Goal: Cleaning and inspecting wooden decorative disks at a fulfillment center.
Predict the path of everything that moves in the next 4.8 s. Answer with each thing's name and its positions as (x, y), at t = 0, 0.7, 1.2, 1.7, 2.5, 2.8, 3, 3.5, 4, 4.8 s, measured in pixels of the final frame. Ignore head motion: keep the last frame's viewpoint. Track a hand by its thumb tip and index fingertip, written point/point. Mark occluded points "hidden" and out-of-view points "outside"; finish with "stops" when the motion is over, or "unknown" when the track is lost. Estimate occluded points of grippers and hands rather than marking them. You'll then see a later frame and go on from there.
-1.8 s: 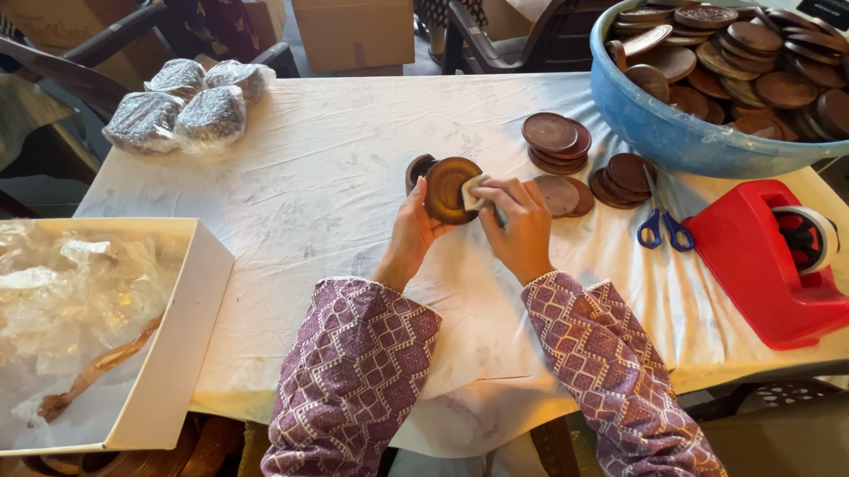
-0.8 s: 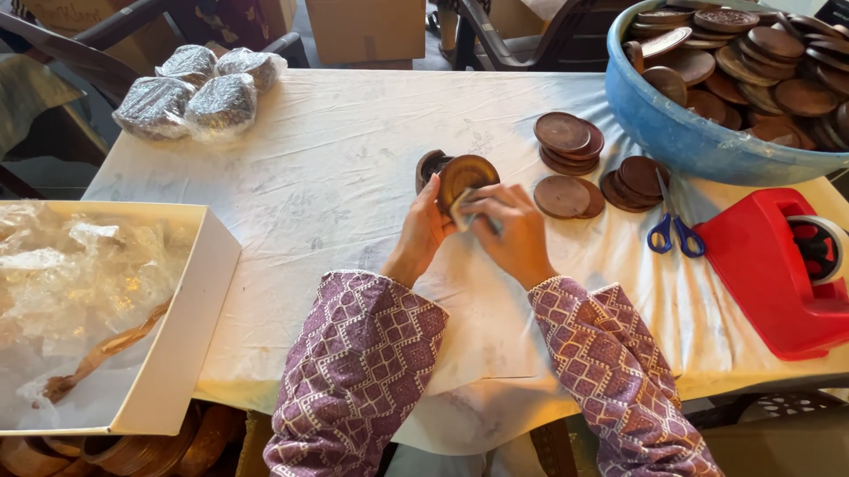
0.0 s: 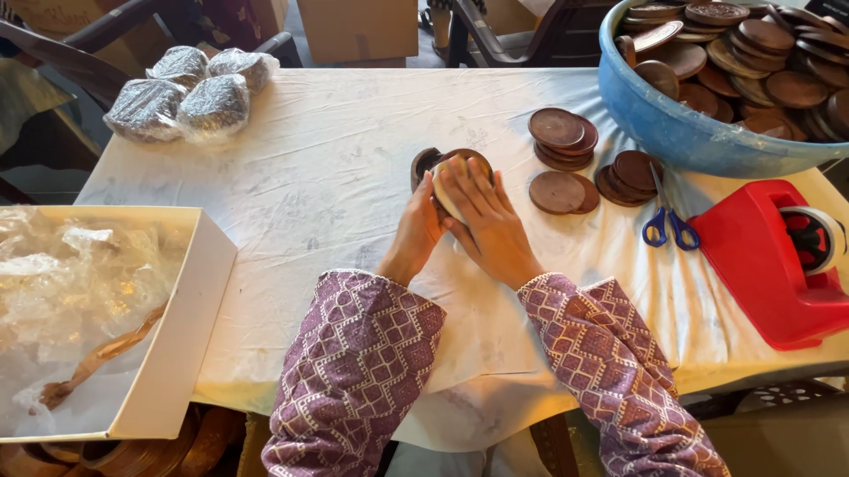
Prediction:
round wooden coaster: (462, 180) (456, 181) (462, 185) (467, 204) (453, 164) (464, 189) (451, 165) (458, 167) (487, 203) (461, 190)
cream wiping cloth: (450, 189) (446, 204) (465, 210) (489, 187) (460, 190) (470, 176) (454, 191) (446, 189) (514, 184) (504, 182)
left hand: (425, 173)/(453, 167) (417, 175)/(446, 172) (427, 170)/(451, 183) (458, 190)/(472, 179) (419, 169)/(436, 155) (439, 183)/(460, 175) (414, 170)/(435, 162) (417, 172)/(439, 162) (455, 188)/(470, 184) (430, 181)/(448, 178)
right hand: (447, 218)/(451, 167) (452, 230)/(433, 197) (464, 222)/(457, 196) (498, 188)/(498, 162) (453, 214)/(446, 173) (469, 202)/(464, 159) (449, 219)/(437, 178) (444, 220)/(440, 174) (515, 167)/(506, 168) (511, 184)/(502, 157)

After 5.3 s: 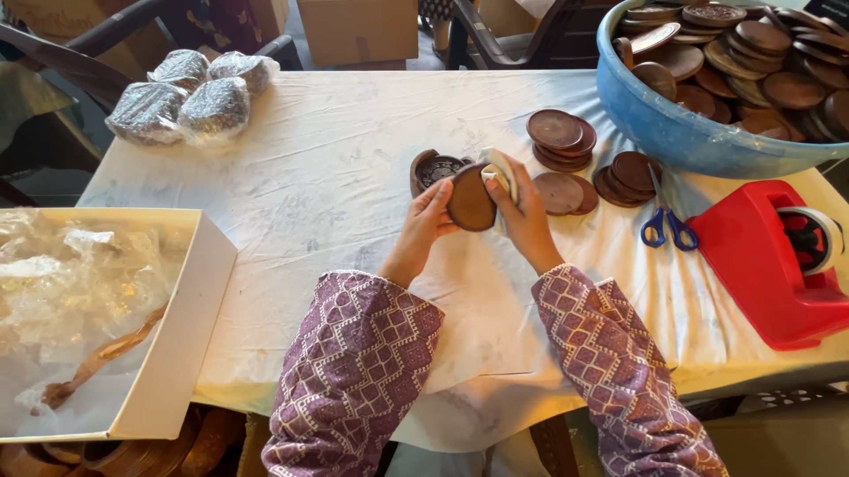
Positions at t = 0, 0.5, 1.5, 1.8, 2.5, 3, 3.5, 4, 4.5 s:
round wooden coaster: (472, 197) (444, 189) (445, 191) (446, 198) (461, 198) (459, 201) (484, 190) (478, 193) (438, 166)
cream wiping cloth: (501, 176) (441, 201) (435, 192) (461, 176) (441, 192) (477, 188) (516, 187) (510, 196) (526, 183)
left hand: (445, 184)/(464, 180) (407, 181)/(442, 183) (406, 176)/(448, 171) (414, 175)/(451, 165) (428, 184)/(456, 173) (434, 179)/(460, 164) (480, 220)/(459, 166) (486, 227)/(463, 169) (449, 189)/(415, 149)
right hand: (488, 184)/(492, 155) (441, 229)/(429, 196) (430, 235)/(422, 189) (452, 204)/(450, 162) (440, 225)/(429, 188) (479, 195)/(475, 161) (511, 175)/(514, 153) (503, 180)/(507, 163) (527, 168)/(533, 151)

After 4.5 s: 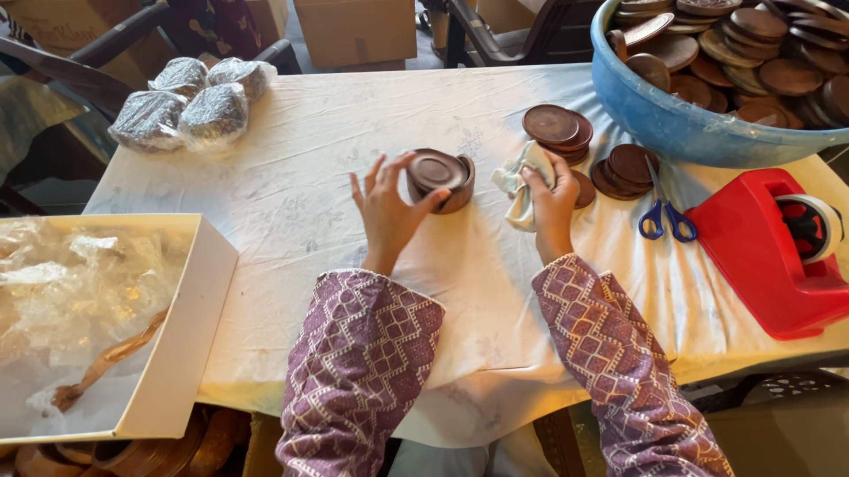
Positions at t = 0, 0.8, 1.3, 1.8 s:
round wooden coaster: (436, 171) (440, 171) (461, 181) (467, 184)
cream wiping cloth: (524, 186) (517, 206) (506, 212) (518, 209)
round wooden coaster holder: (442, 186) (442, 186) (457, 198) (463, 200)
left hand: (448, 193)/(413, 154) (420, 176)/(404, 156) (432, 187)/(426, 190) (430, 186)/(428, 184)
right hand: (524, 171)/(530, 153) (516, 186)/(528, 166) (496, 186)/(493, 188) (515, 181)/(513, 175)

